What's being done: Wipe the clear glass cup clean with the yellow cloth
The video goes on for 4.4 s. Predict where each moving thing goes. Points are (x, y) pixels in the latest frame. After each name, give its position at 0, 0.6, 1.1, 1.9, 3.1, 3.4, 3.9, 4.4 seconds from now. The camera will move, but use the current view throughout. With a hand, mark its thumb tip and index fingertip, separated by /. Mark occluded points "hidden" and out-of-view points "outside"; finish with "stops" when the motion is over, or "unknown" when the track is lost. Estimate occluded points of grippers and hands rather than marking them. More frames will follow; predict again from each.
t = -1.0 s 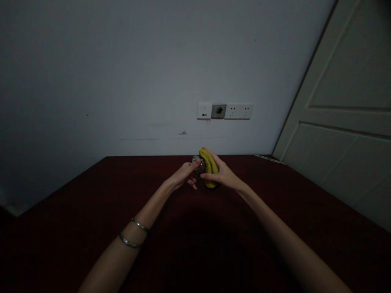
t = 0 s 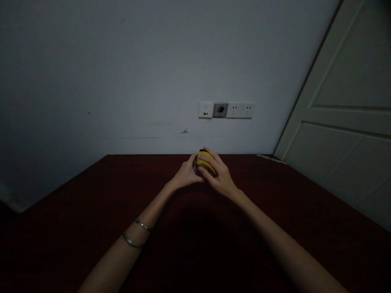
clear glass cup: (199, 168) (198, 169) (198, 169) (200, 166) (203, 166) (200, 165) (197, 160) (192, 164)
yellow cloth: (207, 162) (203, 160) (204, 161) (211, 158) (213, 163) (209, 157) (198, 169) (203, 164)
left hand: (208, 178)/(204, 157) (208, 177)/(204, 155) (208, 175)/(206, 157) (210, 177)/(207, 160) (209, 168)/(208, 162) (197, 159)/(208, 162) (188, 152)/(201, 157) (183, 154)/(199, 162)
right hand: (202, 170)/(199, 158) (201, 170)/(194, 161) (202, 169)/(195, 160) (208, 161)/(203, 154) (212, 157)/(209, 148) (208, 162)/(204, 148) (197, 179)/(190, 166) (202, 171)/(198, 157)

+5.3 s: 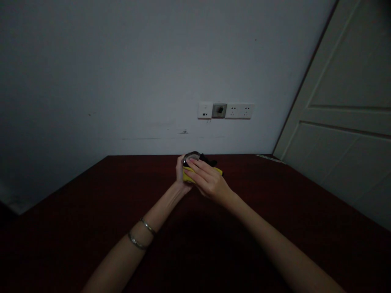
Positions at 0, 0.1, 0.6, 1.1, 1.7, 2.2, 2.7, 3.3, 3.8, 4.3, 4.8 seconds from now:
clear glass cup: (191, 162) (191, 162) (195, 170) (189, 164) (191, 168) (198, 171) (191, 163) (192, 172) (193, 172) (189, 170) (191, 165)
yellow cloth: (200, 173) (198, 169) (200, 164) (199, 166) (200, 170) (208, 160) (197, 173) (201, 170) (200, 163) (194, 168) (195, 172)
right hand: (196, 179)/(183, 171) (199, 177)/(187, 168) (202, 171)/(194, 158) (200, 175)/(192, 164) (195, 178)/(186, 166) (206, 164)/(202, 152) (194, 181)/(184, 171) (198, 178)/(189, 167) (204, 171)/(194, 159) (198, 177)/(187, 166) (197, 180)/(186, 171)

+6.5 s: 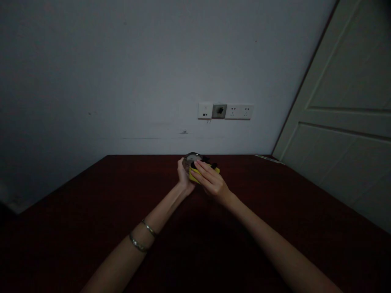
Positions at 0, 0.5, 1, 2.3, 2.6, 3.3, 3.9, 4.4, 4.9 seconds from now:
clear glass cup: hidden (199, 172) (200, 168) (197, 163) (199, 164) (204, 165) (208, 158) (209, 158) (201, 160)
yellow cloth: (202, 172) (202, 164) (212, 166) (204, 170) (206, 158) (215, 170) (223, 160) (220, 155) (210, 158)
right hand: (200, 180)/(191, 172) (206, 173)/(199, 161) (209, 157)/(206, 151) (199, 176)/(187, 166) (207, 161)/(199, 152) (214, 153)/(211, 154) (219, 144)/(218, 143) (225, 141)/(211, 142) (213, 149)/(206, 152)

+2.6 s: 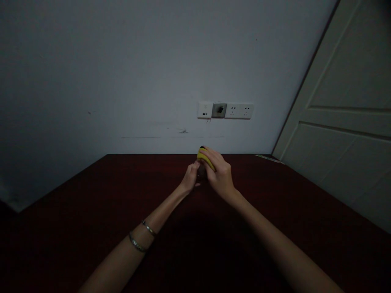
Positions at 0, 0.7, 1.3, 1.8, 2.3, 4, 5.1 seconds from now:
clear glass cup: (198, 163) (204, 164) (208, 157) (208, 158) (200, 160) (207, 157) (203, 156)
yellow cloth: (205, 158) (215, 169) (223, 160) (220, 155) (209, 158) hidden (214, 154)
right hand: (206, 161)/(198, 152) (213, 153)/(211, 153) (219, 143)/(218, 143) (225, 141)/(211, 141) (213, 149)/(206, 152) unknown

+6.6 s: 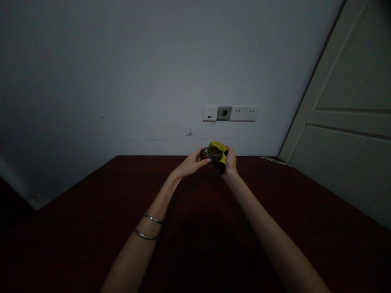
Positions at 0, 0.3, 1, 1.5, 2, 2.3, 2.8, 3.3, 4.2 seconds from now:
left hand: (211, 161)/(212, 151) (207, 161)/(204, 145) (213, 159)/(208, 148) (212, 161)/(202, 145) (212, 158)/(208, 149) (212, 160)/(202, 147) (211, 159)/(204, 147) (211, 164)/(210, 152) (212, 161)/(206, 149)

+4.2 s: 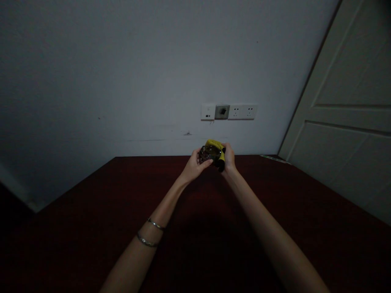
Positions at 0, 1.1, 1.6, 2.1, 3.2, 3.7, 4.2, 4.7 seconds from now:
clear glass cup: (208, 154) (208, 155) (205, 154) (204, 157) (200, 159) (194, 158) (189, 167) (193, 169)
yellow cloth: (218, 151) (217, 154) (215, 153) (215, 155) (210, 159) (213, 160) (211, 160) (208, 162)
left hand: (214, 161)/(207, 149) (212, 164)/(209, 154) (212, 161)/(202, 148) (209, 163)/(204, 153) (198, 156)/(198, 153) (185, 152)/(192, 153) (185, 158)/(196, 160) (190, 159)/(201, 164)
right hand: (222, 143)/(217, 145) (221, 146)/(215, 146) (220, 147)/(214, 145) (220, 149)/(215, 148) (213, 151)/(207, 152) (214, 152)/(209, 153) (209, 152)/(208, 151) (204, 161)/(201, 153)

